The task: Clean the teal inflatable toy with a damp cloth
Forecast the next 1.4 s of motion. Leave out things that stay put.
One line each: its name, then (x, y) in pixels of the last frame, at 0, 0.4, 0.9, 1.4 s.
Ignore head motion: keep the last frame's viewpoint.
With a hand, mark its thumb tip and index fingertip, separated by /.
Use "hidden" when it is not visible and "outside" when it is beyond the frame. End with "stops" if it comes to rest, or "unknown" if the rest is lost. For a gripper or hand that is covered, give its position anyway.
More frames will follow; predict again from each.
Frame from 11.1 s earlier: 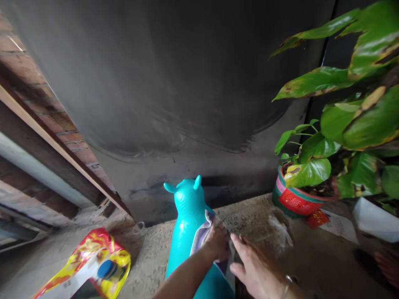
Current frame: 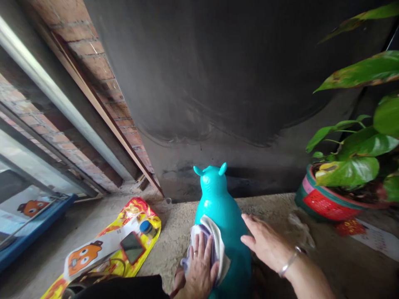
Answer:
white and purple striped cloth: (208, 249) (211, 220) (214, 239) (211, 236)
left hand: (214, 266)/(211, 239) (220, 220)/(211, 206) (226, 246)/(224, 223) (216, 246)/(213, 226)
right hand: (245, 234)/(240, 215) (241, 235)/(235, 216) (239, 241)/(233, 219) (242, 243)/(235, 220)

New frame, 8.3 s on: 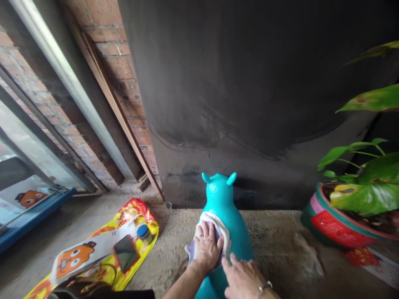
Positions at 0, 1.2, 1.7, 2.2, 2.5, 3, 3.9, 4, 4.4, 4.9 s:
white and purple striped cloth: (209, 239) (215, 254) (218, 258) (220, 257) (220, 240) (220, 252) (220, 237) (220, 250) (219, 238) (219, 251)
left hand: (219, 240)/(210, 225) (240, 270)/(234, 239) (233, 275)/(225, 241) (227, 293)/(221, 253) (229, 260)/(222, 229) (221, 271)/(223, 246) (224, 275)/(220, 227) (221, 292)/(220, 245) (214, 260)/(216, 223) (210, 266)/(216, 234)

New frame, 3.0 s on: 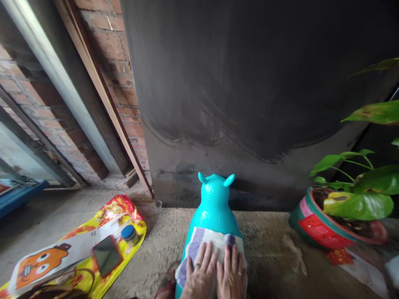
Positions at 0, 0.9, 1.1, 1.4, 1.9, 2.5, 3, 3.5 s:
white and purple striped cloth: (213, 257) (213, 240) (212, 255) (212, 242) (212, 256) (209, 255) (203, 246) (204, 239)
left hand: (213, 277)/(216, 250) (216, 282)/(214, 231) outside/(213, 249) (207, 266)/(210, 226) (203, 273)/(210, 237) (202, 264)/(205, 239) (194, 256)/(197, 240) (195, 246)/(197, 232)
right hand: (220, 260)/(227, 247) (213, 249)/(216, 233) (211, 276)/(214, 258) (207, 253)/(212, 234) (203, 273)/(208, 251) (203, 284)/(204, 260) (204, 267)/(198, 247) (202, 252)/(199, 232)

